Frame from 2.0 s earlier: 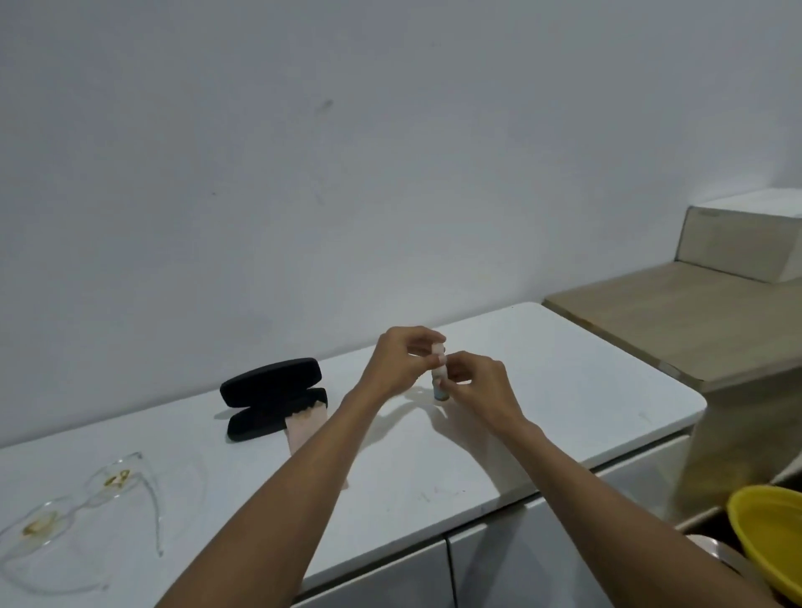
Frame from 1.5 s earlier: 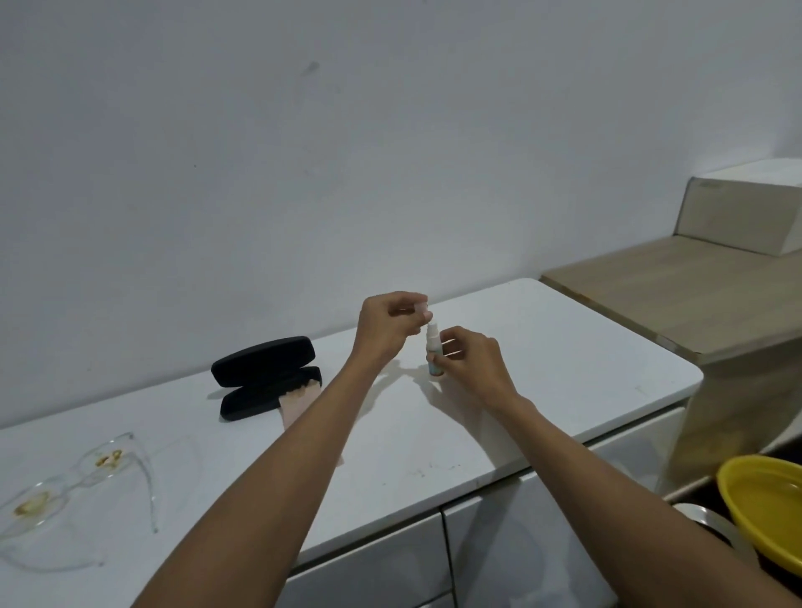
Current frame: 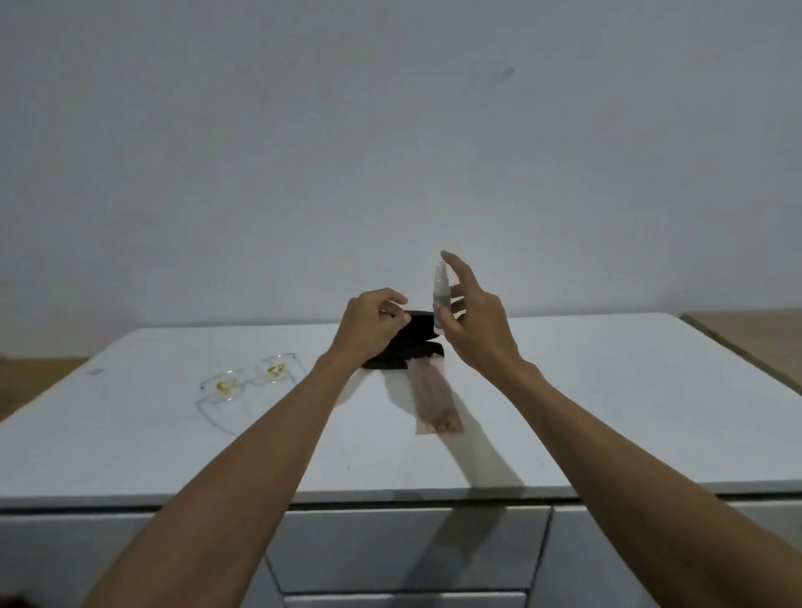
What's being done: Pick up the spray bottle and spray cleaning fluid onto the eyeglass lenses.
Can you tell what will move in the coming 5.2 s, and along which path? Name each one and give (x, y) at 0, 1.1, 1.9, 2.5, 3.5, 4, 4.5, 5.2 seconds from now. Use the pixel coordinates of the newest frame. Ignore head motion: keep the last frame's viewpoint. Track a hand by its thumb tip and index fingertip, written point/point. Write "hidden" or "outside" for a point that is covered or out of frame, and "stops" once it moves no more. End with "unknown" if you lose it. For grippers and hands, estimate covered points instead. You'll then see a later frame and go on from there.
small spray bottle: (441, 296) (312, 337) (352, 328) (329, 360) (290, 361) (294, 356) (305, 354) (258, 372)
clear-framed eyeglasses: (251, 380) (251, 380) (251, 379) (250, 356) (253, 347) stops
left hand: (403, 319)/(404, 310) (207, 401)/(209, 389) (206, 393)/(210, 383) (205, 373)/(199, 364) (205, 363)/(201, 354) (210, 356)/(207, 347) stops
right hand: (442, 302)/(442, 255) (312, 337)/(306, 294) (354, 329)/(351, 288) (326, 366)/(312, 332) (282, 351)/(274, 324) (287, 347)/(278, 315) (302, 347)/(296, 335) (250, 361)/(239, 329)

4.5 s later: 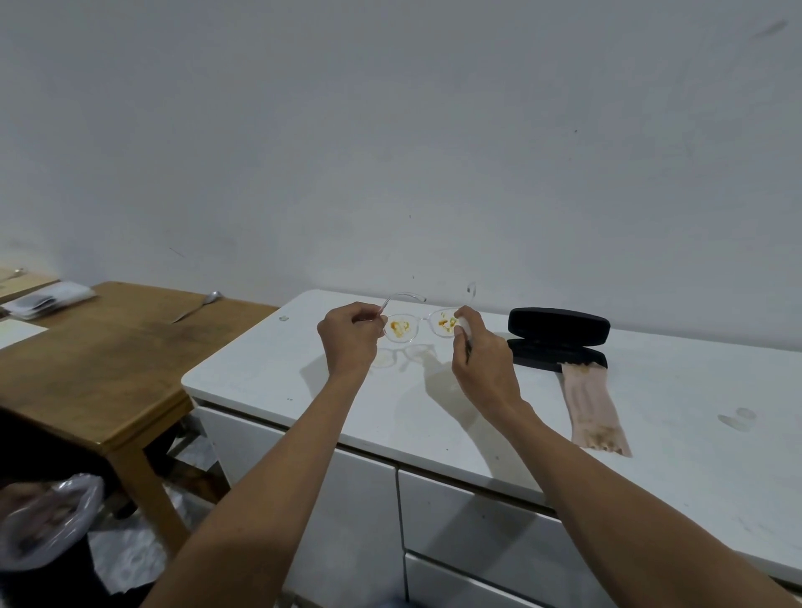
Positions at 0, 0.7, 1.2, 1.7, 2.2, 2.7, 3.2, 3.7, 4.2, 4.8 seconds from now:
small spray bottle: (464, 336) (422, 344) (433, 329) (463, 340) (462, 332) (432, 340) (423, 342) (473, 328) (510, 317) (585, 302)
clear-framed eyeglasses: (422, 322) (423, 321) (417, 323) (408, 303) (415, 303) (422, 298) (422, 304) (411, 302) (392, 334) (409, 330)
left hand: (383, 324)/(382, 316) (383, 324)/(381, 316) (377, 326)/(374, 317) (364, 308)/(360, 301) (371, 304)/(366, 298) (377, 299)/(374, 293) (377, 306)/(373, 298) (368, 308)/(365, 302) (354, 336)/(358, 329) (371, 337)/(372, 332)
right hand: (463, 329)/(457, 316) (417, 333)/(410, 302) (435, 324)/(433, 298) (468, 325)/(458, 310) (462, 317)/(454, 303) (431, 322)/(424, 311) (419, 321)/(412, 320) (480, 318)/(478, 294) (509, 304)/(508, 298) (577, 294)/(585, 284)

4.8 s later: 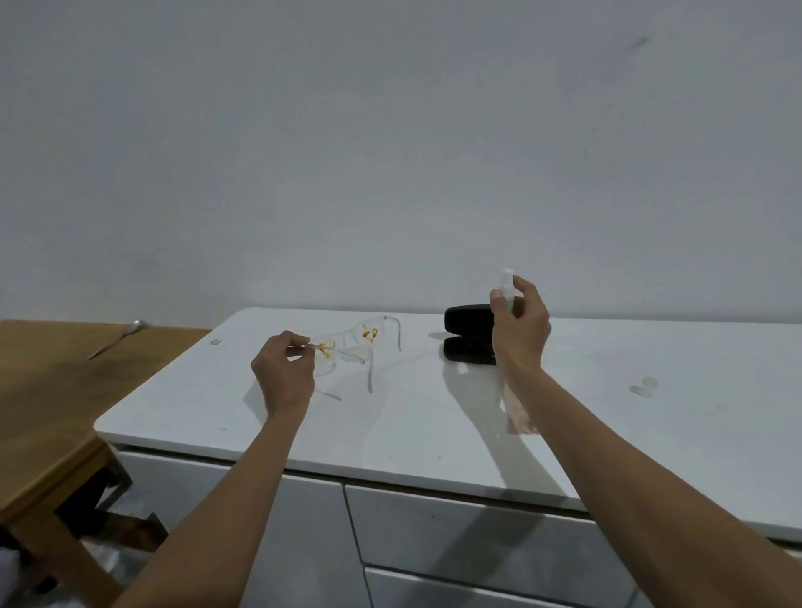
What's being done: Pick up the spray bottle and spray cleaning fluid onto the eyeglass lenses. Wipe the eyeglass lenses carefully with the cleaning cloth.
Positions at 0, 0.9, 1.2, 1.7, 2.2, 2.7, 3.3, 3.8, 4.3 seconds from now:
small spray bottle: (506, 297) (705, 366) (702, 370) (697, 377) stops
clear-framed eyeglasses: (346, 341) (446, 330) (446, 329) (431, 322) (428, 331) (433, 327) (448, 315) (445, 307) (441, 306)
pinkish-beige cleaning cloth: (518, 407) (518, 407) (518, 407) (527, 399) (516, 383) (510, 355) (466, 316) (459, 306) (453, 307)
left hand: (308, 352)/(308, 347) (407, 333)/(408, 330) (408, 330)/(407, 326) (388, 325)/(387, 323) (384, 334)/(386, 332) (388, 333)/(390, 329) (401, 329)/(398, 325) (397, 319)/(395, 318) (393, 320)/(390, 319)
right hand: (500, 290)/(506, 279) (692, 363)/(703, 354) (673, 321)/(735, 291) (535, 387)/(510, 388) (515, 409)/(511, 406) (513, 346)/(512, 358) (469, 301)/(472, 301) (469, 296)/(464, 291) (455, 298)/(460, 296)

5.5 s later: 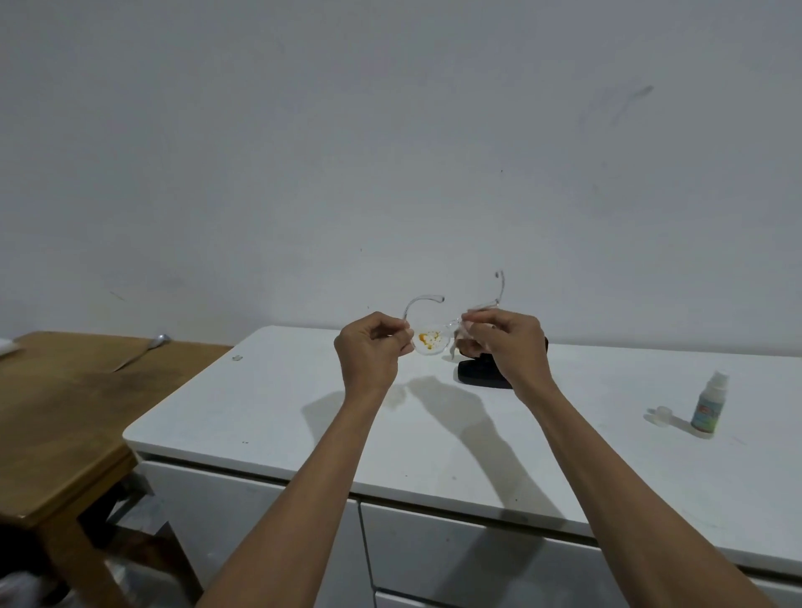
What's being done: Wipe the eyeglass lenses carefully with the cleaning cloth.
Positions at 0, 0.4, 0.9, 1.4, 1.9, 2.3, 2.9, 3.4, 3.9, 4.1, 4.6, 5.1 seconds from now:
clear-framed eyeglasses: (455, 330) (457, 337) (465, 331) (454, 343) (454, 347) (459, 342) (457, 339) (460, 340) (459, 323) (458, 333) (457, 347) (475, 319)
pinkish-beige cleaning cloth: (469, 342) (473, 348) (477, 332) (483, 353) (478, 351) (479, 342) (470, 357) (484, 350) (473, 328) (474, 344) (488, 355) (489, 311)
left hand: (408, 335)/(404, 333) (409, 342)/(407, 340) (416, 341)/(415, 339) (407, 347)/(405, 343) (408, 350)/(407, 347) (414, 348)/(411, 345) (412, 345)/(410, 343) (413, 347)/(410, 346) (414, 332)/(413, 334) (412, 343)/(412, 344) (411, 347)/(410, 348) (429, 333)/(427, 336)
right hand: (472, 327)/(466, 324) (478, 337)/(475, 329) (484, 321)/(481, 316) (480, 344)/(479, 342) (478, 345)/(477, 342) (488, 335)/(485, 331) (478, 336)/(474, 337) (493, 328)/(490, 323) (474, 310)/(471, 309) (475, 328)/(466, 320) (490, 343)/(480, 347) (494, 306)/(483, 300)

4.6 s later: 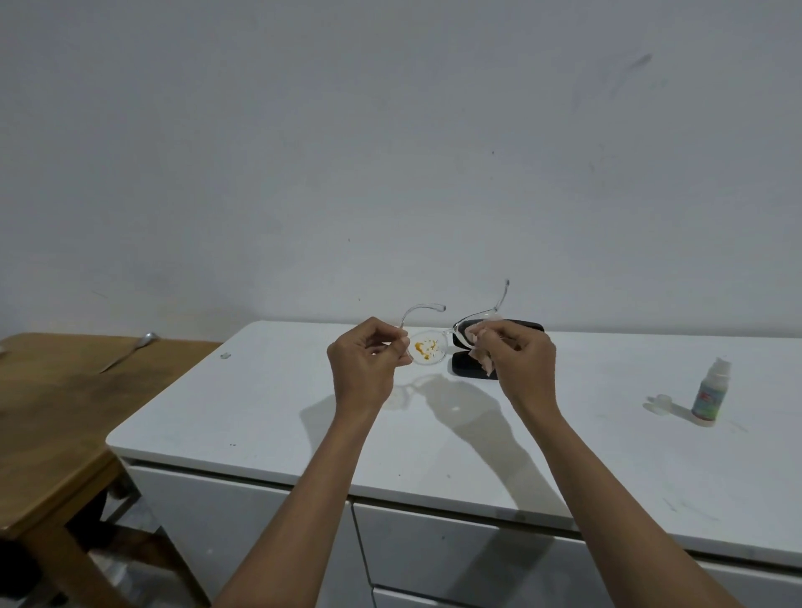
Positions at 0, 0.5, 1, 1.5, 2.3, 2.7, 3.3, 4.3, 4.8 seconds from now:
clear-framed eyeglasses: (449, 341) (466, 311) (454, 327) (455, 331) (432, 344) (420, 330) (439, 324) (431, 334) (434, 313)
pinkish-beige cleaning cloth: (481, 349) (481, 303) (479, 318) (471, 328) (461, 374) (454, 357) (412, 345) (408, 369) (406, 347)
left hand: (401, 342)/(399, 343) (419, 327)/(416, 331) (406, 338)/(406, 340) (407, 343)/(407, 345) (384, 344)/(381, 344) (374, 343)/(375, 349) (393, 340)/(394, 345) (380, 346)/(383, 344) (391, 331)/(392, 336)
right hand: (483, 336)/(472, 340) (486, 297)/(475, 291) (475, 315)/(465, 309) (475, 319)/(464, 313) (461, 352)/(455, 351) (461, 347)/(455, 355) (415, 334)/(400, 341) (413, 356)/(406, 363) (408, 333)/(400, 327)

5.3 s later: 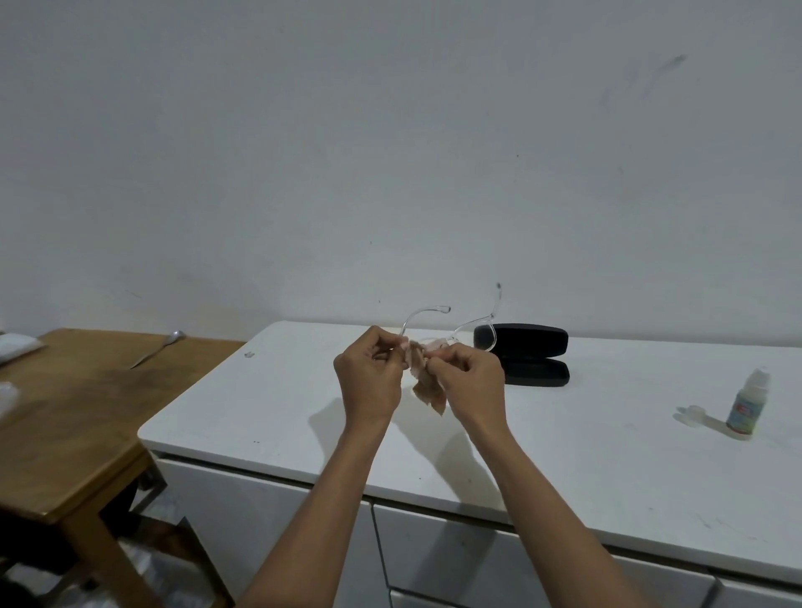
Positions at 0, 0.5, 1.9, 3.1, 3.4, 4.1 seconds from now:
clear-framed eyeglasses: (451, 340) (464, 323) (457, 334) (453, 329) (457, 330) (446, 340)
pinkish-beige cleaning cloth: (427, 374) (433, 352) (435, 370) (431, 349) (433, 349) (422, 360)
left hand: (401, 347)/(403, 350) (418, 339)/(417, 347) (406, 348)/(411, 346) (417, 349)/(420, 350) (413, 352)/(418, 351) (398, 354)/(401, 354)
right hand: (435, 368)/(426, 369) (437, 338)/(430, 335) (440, 365)/(433, 372) (432, 332)/(432, 331) (435, 351)/(428, 339) (435, 355)/(425, 363)

